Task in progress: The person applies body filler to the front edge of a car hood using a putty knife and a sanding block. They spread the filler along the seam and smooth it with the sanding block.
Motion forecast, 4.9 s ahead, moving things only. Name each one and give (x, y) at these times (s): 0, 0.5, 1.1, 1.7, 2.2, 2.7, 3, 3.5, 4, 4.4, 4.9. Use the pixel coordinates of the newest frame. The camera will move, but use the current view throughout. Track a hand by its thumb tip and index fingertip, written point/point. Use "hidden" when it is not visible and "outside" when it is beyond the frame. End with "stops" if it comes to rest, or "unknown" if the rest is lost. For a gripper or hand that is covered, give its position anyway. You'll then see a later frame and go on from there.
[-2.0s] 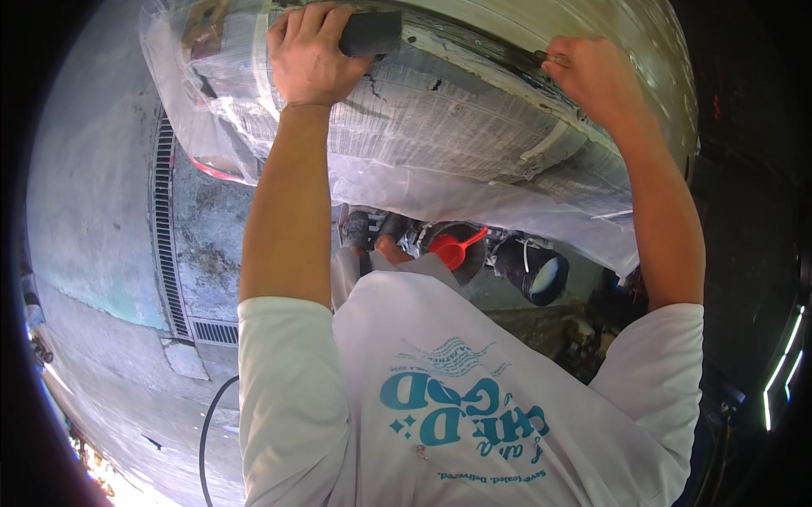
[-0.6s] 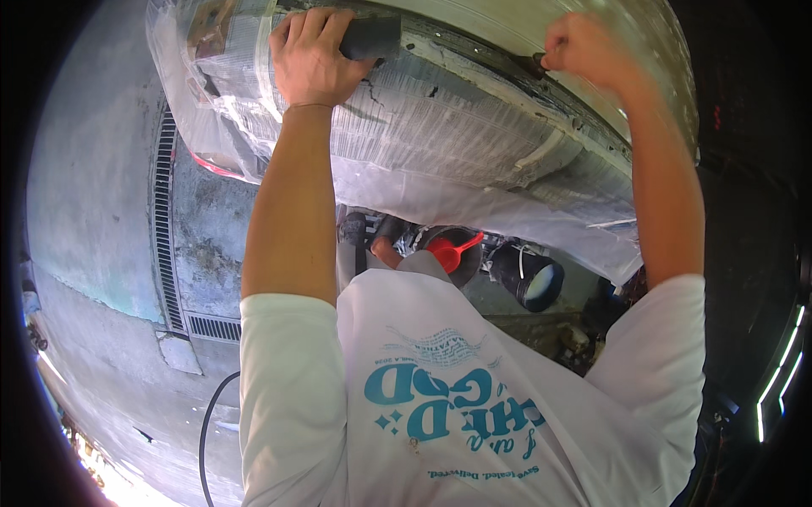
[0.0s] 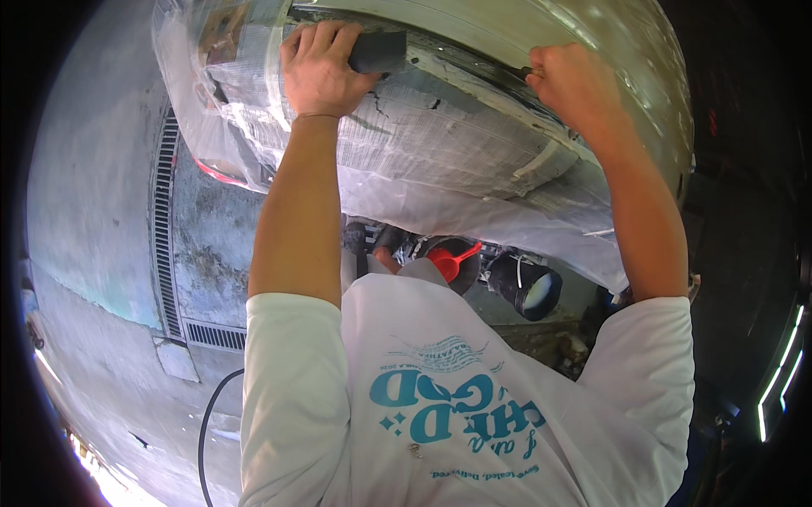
metal putty knife: (524, 72) (520, 68) (522, 70) (527, 76) (512, 71) (515, 65) (518, 67) (519, 70) (515, 66) (511, 65) (510, 61)
right hand: (533, 80)/(538, 69) (530, 75)/(540, 68) (534, 70)/(539, 61) (539, 80)/(546, 73) (521, 80)/(534, 70) (529, 71)/(539, 65) (528, 65)/(535, 57) (530, 68)/(537, 62) (523, 59)/(531, 50) (518, 75)/(529, 67) (520, 63)/(535, 55)

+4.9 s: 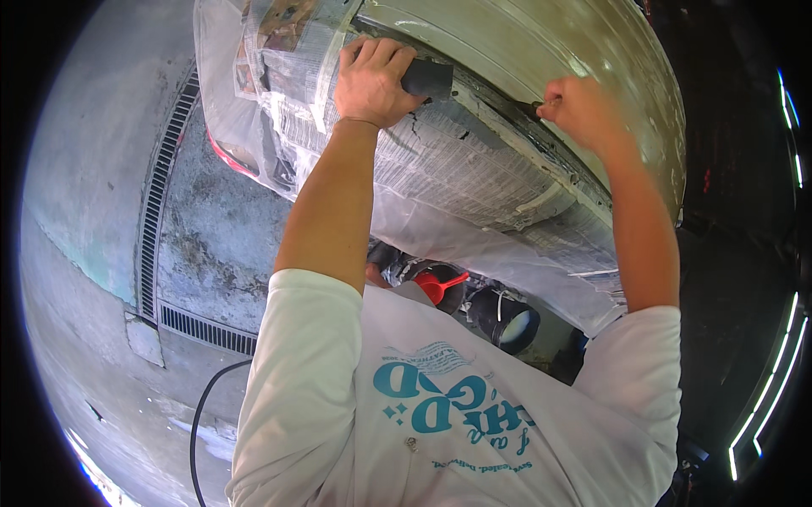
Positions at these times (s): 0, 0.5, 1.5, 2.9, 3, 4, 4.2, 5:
right hand: (541, 113)/(555, 107) (542, 109)/(554, 107) (539, 99)/(547, 97) (525, 112)/(538, 111) (524, 113)/(536, 111) (527, 114)/(536, 108) (525, 111)/(536, 107) (528, 109)/(542, 104)

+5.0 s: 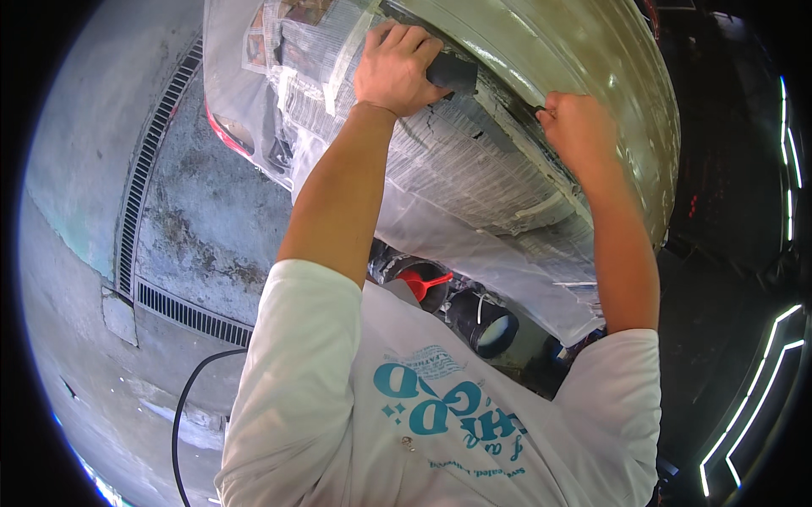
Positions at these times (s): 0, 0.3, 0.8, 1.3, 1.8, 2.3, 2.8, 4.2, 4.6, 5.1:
metal putty knife: (537, 112) (539, 112) (537, 113) (600, 149) (558, 243) (528, 296) (548, 138) (559, 89) (524, 48) (517, 94)
black sandpaper sheet: (452, 74) (451, 74) (449, 73) (437, 69) (428, 60) (432, 62) (434, 72) (446, 57) (444, 51) (453, 68)
left hand: (445, 79)/(439, 47) (445, 79)/(441, 46) (444, 79)/(438, 47) (435, 77)/(431, 46) (425, 71)/(427, 42) (419, 63)/(427, 42) (415, 74)/(427, 47) (442, 80)/(439, 50) (440, 74)/(432, 48) (443, 87)/(445, 54)
right hand: (541, 118)/(555, 115) (550, 111)/(559, 107) (549, 111)/(559, 108) (606, 176)/(614, 165) (462, 354)/(462, 355) (518, 308)/(515, 305) (543, 161)/(558, 141) (558, 109)/(549, 108) (519, 50)/(523, 34) (506, 130)/(527, 92)

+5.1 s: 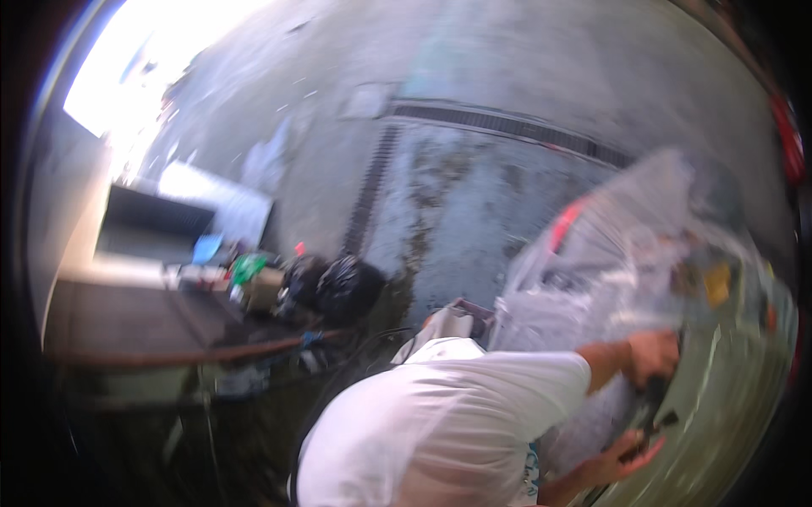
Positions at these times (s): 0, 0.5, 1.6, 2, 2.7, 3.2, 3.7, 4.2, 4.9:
metal putty knife: (655, 431) (542, 494) (630, 465) (642, 447) (646, 447) (645, 448) (647, 447) (645, 449) (638, 455)
black sandpaper sheet: (656, 387) (656, 370) (655, 379) (654, 383) stops
left hand: (641, 386)/(665, 377) (652, 361)/(672, 362) (655, 365)/(671, 367) (652, 370)/(671, 370) stops
right hand: (632, 434)/(656, 437) (537, 485)/(552, 503) (621, 468)/(632, 470) (635, 456)/(638, 455) (642, 453)/(646, 457) (641, 453)/(645, 458) (644, 451)/(646, 458) (640, 454)/(641, 461) (641, 457)/(643, 465)

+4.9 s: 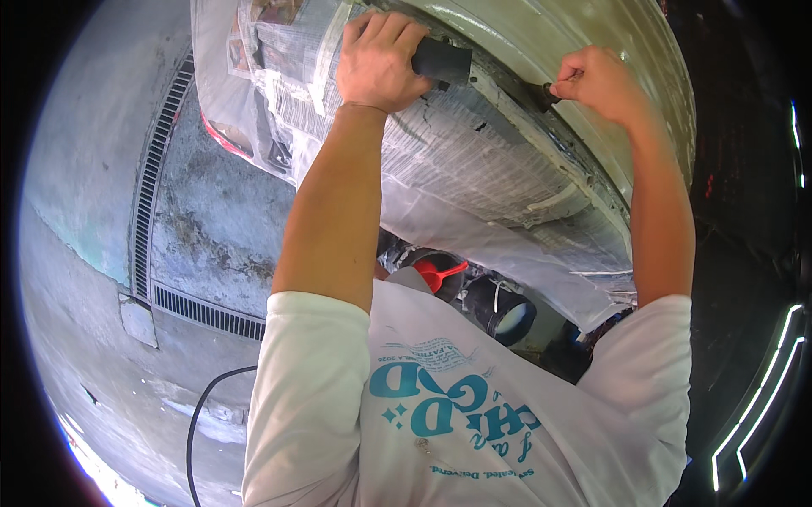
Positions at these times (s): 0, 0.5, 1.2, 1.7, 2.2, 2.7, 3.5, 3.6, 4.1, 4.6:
metal putty knife: (544, 95) (533, 88) (536, 87) (528, 82) (532, 82) (532, 83) (540, 86) (537, 85) (523, 78) (524, 75)
left hand: (415, 63)/(425, 36) (414, 64)/(424, 36) (424, 68)/(426, 32) (427, 65)/(429, 32) (427, 67)/(430, 34) (430, 68)/(430, 35) (420, 65)/(425, 33) (420, 64)/(425, 33) (422, 64)/(427, 31) (428, 69)/(434, 36)
right hand: (550, 93)/(563, 90) (537, 93)/(552, 92) (547, 80)/(557, 78) (537, 77)/(553, 77) (542, 79)/(555, 75) (541, 74)/(555, 71) (550, 90)/(566, 90) (546, 87)/(561, 88) (527, 70)/(544, 68) (533, 65)/(550, 63)

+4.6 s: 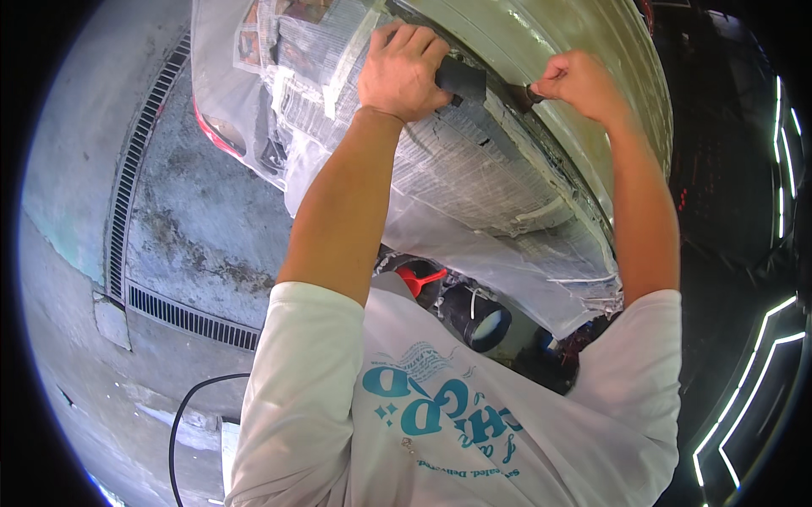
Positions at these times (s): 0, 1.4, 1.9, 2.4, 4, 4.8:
metal putty knife: (524, 96) (517, 91) (521, 97) (522, 97) (510, 91) (492, 84)
right hand: (534, 88)/(548, 88) (530, 83)/(547, 83) (533, 86)/(548, 88) (534, 88)/(546, 89) (520, 84)/(538, 84) (504, 83)/(525, 82)

